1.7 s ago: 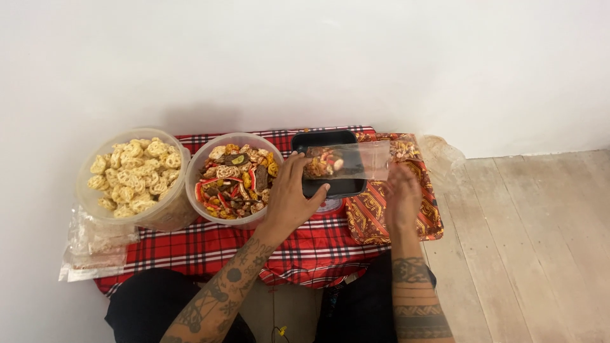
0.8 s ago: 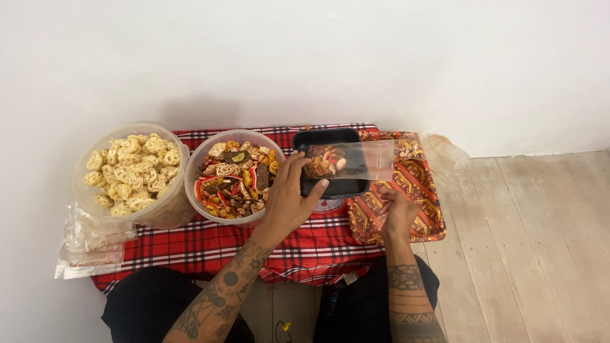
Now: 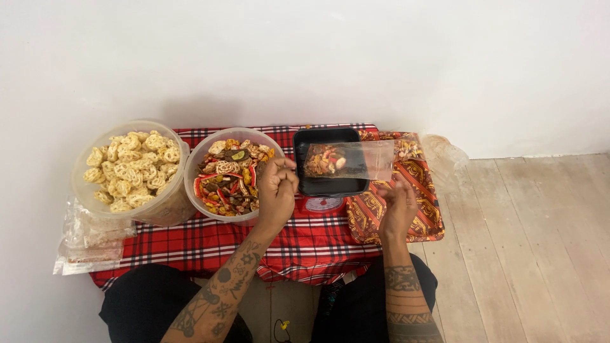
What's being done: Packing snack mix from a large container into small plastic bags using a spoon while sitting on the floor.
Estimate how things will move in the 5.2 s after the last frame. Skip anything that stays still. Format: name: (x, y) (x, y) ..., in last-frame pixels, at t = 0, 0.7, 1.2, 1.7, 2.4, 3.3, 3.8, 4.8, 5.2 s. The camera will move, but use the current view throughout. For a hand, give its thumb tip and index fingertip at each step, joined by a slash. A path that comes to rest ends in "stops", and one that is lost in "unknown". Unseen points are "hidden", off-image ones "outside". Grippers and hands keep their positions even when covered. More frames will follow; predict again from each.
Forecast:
small clear plastic bag of snack mix: (348, 160) (348, 160) (348, 160) (348, 160) (356, 159) (167, 221) (193, 220) stops
metal spoon: hidden hidden hidden hidden hidden hidden (198, 179) (224, 166) (230, 169)
left hand: (286, 182)/(297, 169) (290, 173)/(288, 153) (286, 178)/(288, 164) (269, 297)/(350, 266) (332, 190)/(332, 138) (190, 243)/(173, 214) (208, 242)/(184, 214) (209, 233)/(180, 210) (202, 234)/(177, 209)
right hand: (397, 185)/(398, 174) (399, 195)/(411, 193) (406, 198)/(400, 199) (398, 187)/(394, 188) (395, 184)/(387, 183) (266, 230)/(275, 198) (193, 169)/(196, 169) (233, 149)/(229, 148) (243, 149)/(242, 149)

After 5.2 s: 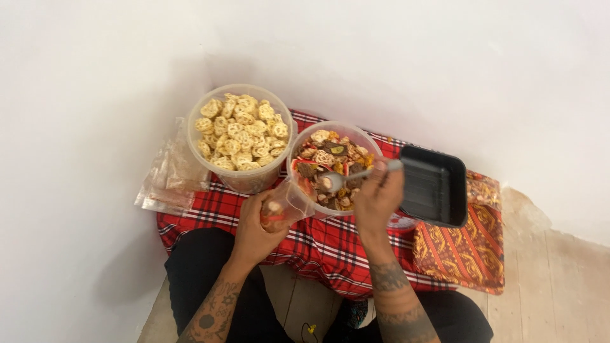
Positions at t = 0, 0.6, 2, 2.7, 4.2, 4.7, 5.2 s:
small clear plastic bag of snack mix: (285, 205) (293, 212) (288, 209) (287, 211) (287, 213) (289, 215) (293, 215)
metal spoon: (355, 176) (327, 203) (322, 213) (325, 216) (307, 218) (310, 218) (313, 218)
right hand: (379, 162)/(372, 160) (346, 195)/(337, 189) (335, 218)/(327, 211) (367, 222)/(342, 214) (338, 221)/(328, 217) (336, 217)/(325, 216) (342, 216)/(329, 216)

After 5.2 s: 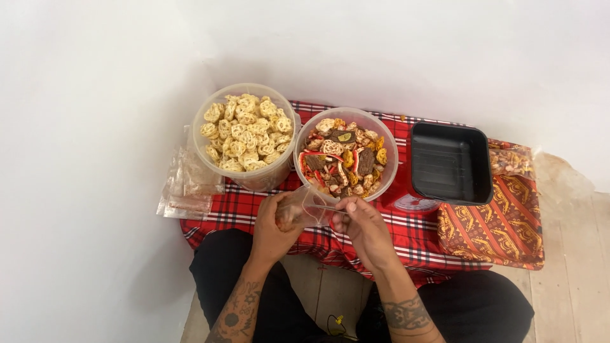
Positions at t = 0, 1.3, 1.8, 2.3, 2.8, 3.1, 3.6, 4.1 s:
metal spoon: (322, 209) (314, 216) (369, 178) (349, 183) (373, 182) (349, 198) (309, 221) (308, 220)
left hand: (305, 221)/(292, 192) (301, 221)/(289, 192) (296, 215)/(279, 192) (298, 214)/(280, 193) stops
right hand: (351, 204)/(338, 205) (312, 238)/(313, 212) (398, 184)/(394, 174) (367, 184)/(360, 180) (405, 187)/(394, 184) (375, 200)/(367, 196) (319, 222)/(313, 220) (323, 224)/(317, 215)

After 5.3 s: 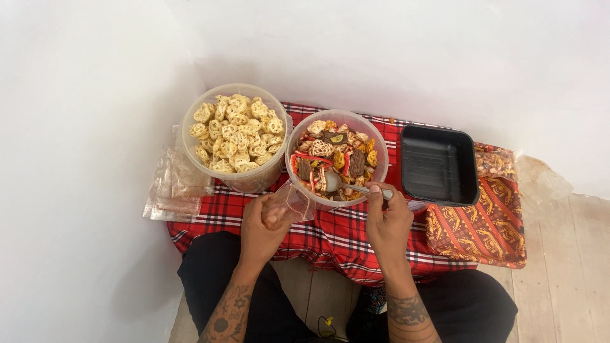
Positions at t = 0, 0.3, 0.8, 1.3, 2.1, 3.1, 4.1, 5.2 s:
metal spoon: (355, 188) (355, 182) (343, 185) (356, 186) (347, 179) (374, 181) (355, 199) (307, 217)
right hand: (376, 188)/(365, 185) (380, 184)/(369, 179) (353, 191)/(347, 184) (376, 186)/(366, 182) (360, 184)/(356, 180) (398, 183)/(385, 179) (380, 192)/(365, 191) (319, 213)/(310, 213)

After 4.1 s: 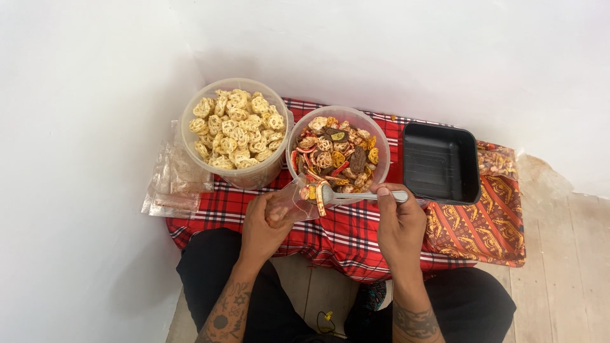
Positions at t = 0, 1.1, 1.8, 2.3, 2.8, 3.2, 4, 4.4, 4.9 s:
small clear plastic bag of snack mix: (292, 204) (291, 209) (286, 204) (288, 209) (347, 221) (440, 169) (486, 194) (477, 199) (450, 197)
metal spoon: (357, 196) (309, 214) (376, 180) (347, 196) stops
left hand: (296, 217)/(280, 194) (298, 221)/(284, 194) (293, 216)/(277, 191) (299, 222)/(279, 194) (372, 244)/(376, 208) (445, 189)/(428, 153) (447, 172)/(421, 139) (467, 183)/(449, 145) (462, 190)/(460, 167)
right hand: (383, 191)/(369, 190) (322, 211)/(312, 210) (400, 196)/(387, 189) (323, 223)/(352, 185) (376, 272)/(395, 209) (427, 218)/(471, 171) (511, 204)/(528, 191) (504, 206)/(521, 193) (467, 214)/(481, 202)

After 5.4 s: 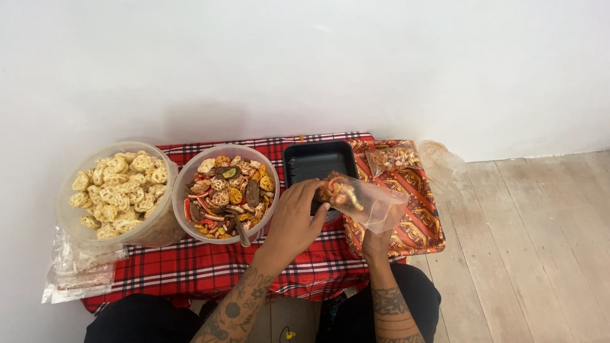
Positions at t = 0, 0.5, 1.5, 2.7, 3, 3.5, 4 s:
small clear plastic bag of snack mix: (360, 199) (356, 194) (333, 181) (139, 275) (186, 255) (192, 251) (207, 259)
metal spoon: (240, 230) (240, 230) (240, 230) (232, 230) (221, 211) (226, 202) (218, 203)
left hand: (326, 206)/(321, 182) (328, 213)/(328, 189) (338, 210)/(319, 167) (163, 270)/(145, 255) (206, 264)/(182, 241) (202, 270)/(182, 238) (215, 278)/(206, 248)
right hand: (366, 208)/(379, 190) (358, 212)/(376, 194) (370, 183)/(354, 150) (227, 252)/(211, 233) (203, 213)/(198, 207) (207, 199)/(211, 196) (194, 202)/(196, 200)

